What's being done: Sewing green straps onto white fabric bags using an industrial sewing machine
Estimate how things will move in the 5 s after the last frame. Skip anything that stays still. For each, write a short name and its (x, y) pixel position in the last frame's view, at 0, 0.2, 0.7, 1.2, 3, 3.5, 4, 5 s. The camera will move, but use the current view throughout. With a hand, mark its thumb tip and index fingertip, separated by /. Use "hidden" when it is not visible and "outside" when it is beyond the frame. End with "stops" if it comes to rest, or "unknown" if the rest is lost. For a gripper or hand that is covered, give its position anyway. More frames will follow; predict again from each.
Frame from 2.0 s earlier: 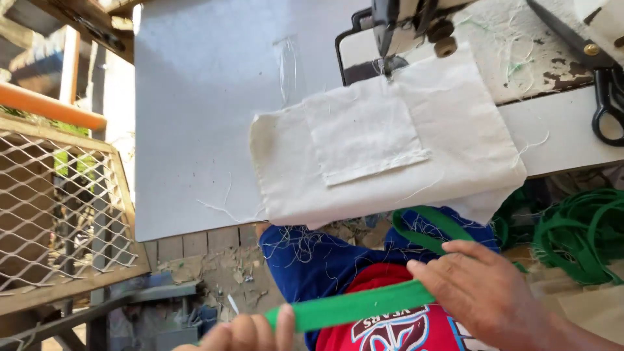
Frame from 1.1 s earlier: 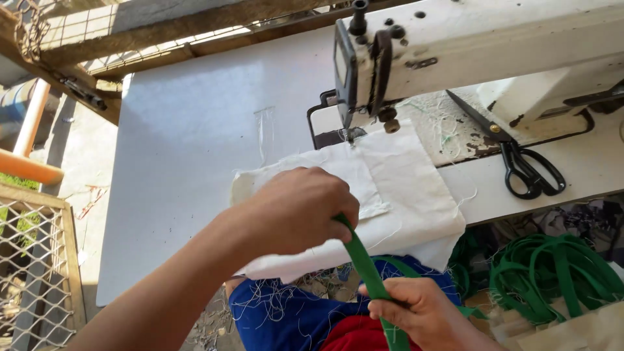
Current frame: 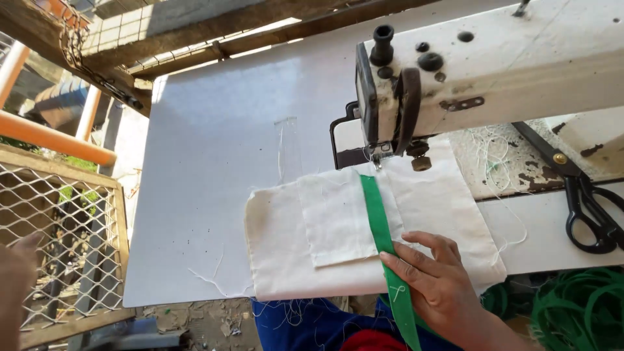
green fabric strap: (398, 288) (398, 287) (397, 308) (415, 282) hidden hidden hidden (403, 263)
white fabric bag panel with pocket: (361, 229) (361, 229) (361, 229) (361, 229) (361, 229) (361, 229) (361, 229) (374, 194)
left hand: (51, 225)/(36, 230) (166, 222)/(172, 213) (207, 166)/(194, 185) (252, 214)/(241, 199) unknown
right hand: (398, 272)/(383, 252) (401, 269)/(384, 247) (413, 335)/(397, 315) (419, 260)/(399, 238) unknown

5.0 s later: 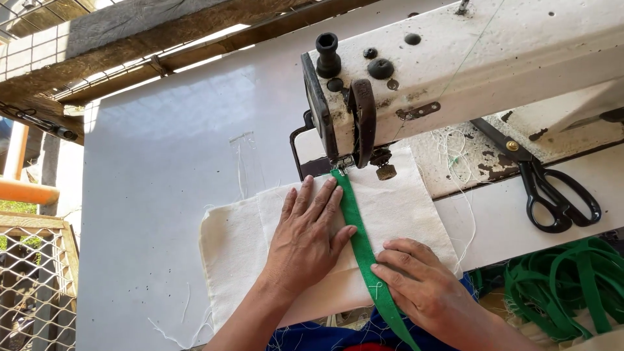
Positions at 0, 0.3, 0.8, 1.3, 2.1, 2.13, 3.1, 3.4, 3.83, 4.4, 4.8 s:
green fabric strap: (378, 291) (375, 289) (378, 287) (380, 285) (375, 274) (375, 274) (375, 289) stops
white fabric bag panel with pocket: (331, 239) (325, 238) (329, 238) (326, 238) (328, 235) (328, 234) (322, 241) (324, 244) (326, 243) (321, 247) (322, 247)
right hand: (382, 287)/(370, 265) (382, 285)/(369, 265) (381, 281)/(372, 265) (387, 282)/(377, 264) (389, 284)/(379, 263) (389, 285)/(379, 263) (380, 239)/(384, 198) (381, 242)/(377, 200) (382, 246)/(372, 204) stops

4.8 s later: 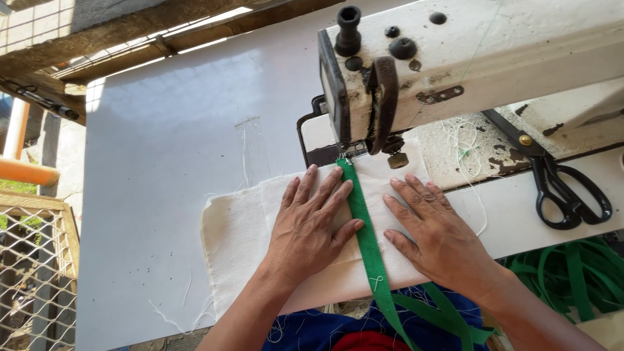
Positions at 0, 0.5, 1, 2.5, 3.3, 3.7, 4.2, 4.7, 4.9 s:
green fabric strap: (378, 283) (378, 279) (377, 280) (378, 280) (381, 280) (383, 289) (388, 297) (386, 291) (387, 292)
white fabric bag panel with pocket: (327, 236) (326, 233) (327, 233) (323, 234) (323, 233) (326, 232) (336, 226) stops
left hand: (361, 222)/(349, 182) (360, 223)/(349, 180) (359, 224)/(347, 180) (360, 225)/(347, 183) (361, 222)/(348, 179) (360, 222)/(348, 180) (294, 266)/(292, 255) (284, 292)/(279, 273) (284, 290)/(283, 273)
right hand: (387, 235)/(383, 196) (384, 233)/(386, 193) (381, 244)/(399, 171) (387, 246)/(400, 172) (387, 243)/(400, 171) (400, 304)/(380, 280) (397, 300)/(380, 288) (402, 304)/(380, 291) (401, 303)/(381, 291)

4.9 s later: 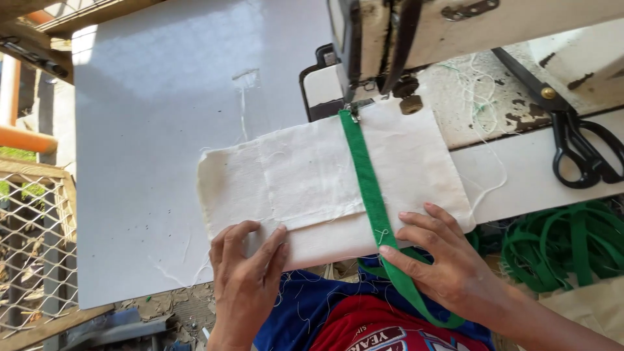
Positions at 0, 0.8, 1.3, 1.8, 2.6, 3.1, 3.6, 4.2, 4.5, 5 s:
green fabric strap: (388, 249) (388, 251) (371, 239) (372, 243) (355, 237) (349, 241) (353, 242) (358, 243) stops
white fabric bag panel with pocket: (336, 187) (334, 183) (334, 185) (326, 185) (309, 189) (305, 195) (309, 192) (311, 193) stops
black tailor scissors: (563, 108) (563, 108) (563, 108) (563, 108) hidden hidden (425, 293) (430, 290) (549, 194) (564, 130)
left hand: (283, 247)/(282, 229) (362, 219)/(359, 202) (358, 220)/(370, 202) (356, 224)/(366, 200) (351, 218)/(347, 215) (338, 214)/(341, 215) (346, 229)/(344, 217) (357, 232)/(347, 216) (361, 240)/(350, 216) (348, 225)/(353, 213)
right hand: (402, 261)/(382, 247) (399, 260)/(381, 250) (403, 232)/(399, 222) (403, 205)/(405, 190) unknown

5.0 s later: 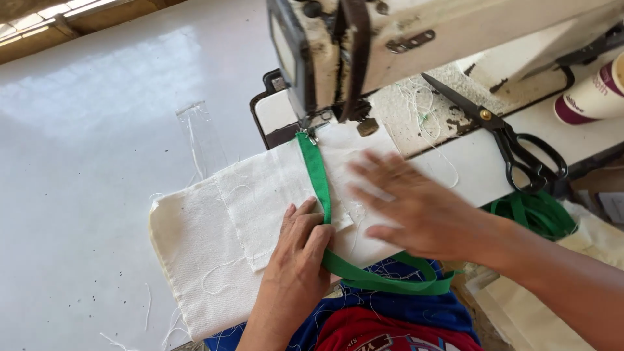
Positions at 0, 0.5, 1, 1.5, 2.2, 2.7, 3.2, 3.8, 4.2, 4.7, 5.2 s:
green fabric strap: (341, 268) (340, 250) (362, 252) (367, 266) (363, 242) (358, 247) (363, 253) (357, 244) (354, 224) (343, 201) (349, 213)
white fabric bag panel with pocket: (291, 222) (304, 213) (304, 215) (306, 211) (312, 215) (306, 212) (307, 210) (309, 198) (292, 195) (281, 189) (294, 195)
left hand: (329, 248)/(333, 235) (319, 255)/(332, 227) (340, 238)/(341, 214) (348, 238)/(344, 214) (347, 237)/(345, 211) (348, 233)/(337, 209) (344, 208)/(324, 174) (343, 209)/(325, 188) (336, 191)/(318, 166) (316, 151)/(305, 118) (315, 145)/(303, 99)
right hand: (379, 232)/(358, 192) (354, 264)/(339, 256) (375, 273)/(360, 265) (406, 350)/(394, 314) (374, 272)/(360, 260) (377, 273)/(356, 260) (380, 269)/(360, 260) (380, 269)/(358, 255) (373, 235)/(353, 230) (342, 191)/(333, 186) (381, 242)/(352, 241)

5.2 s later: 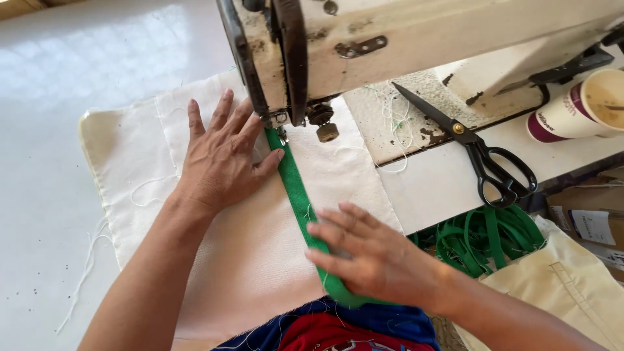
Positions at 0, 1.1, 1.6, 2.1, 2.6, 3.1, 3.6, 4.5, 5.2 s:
green fabric strap: (309, 226) (317, 238) (321, 244) (323, 244) (321, 239) (324, 244) (321, 241) (310, 230) (292, 168)
white fabric bag panel with pocket: (253, 205) (259, 218) (260, 210) (252, 214) (251, 211) (261, 212) (260, 204) (253, 189) (231, 148)
left hand: (281, 153)/(271, 105) (322, 271)/(326, 262) (310, 230)/(289, 179) (312, 233)/(291, 182) (312, 235)/(289, 184) (315, 233)/(292, 182) (315, 233)/(293, 180) (317, 243)/(295, 193) (286, 153)/(271, 107)
right hand: (340, 258)/(309, 256) (340, 309)/(328, 296) (345, 311)/(333, 302) (345, 308)/(336, 300) (347, 313)/(336, 300) (345, 308)/(335, 298) (342, 309)/(332, 299) (338, 308)/(326, 298) (306, 205)/(295, 197)

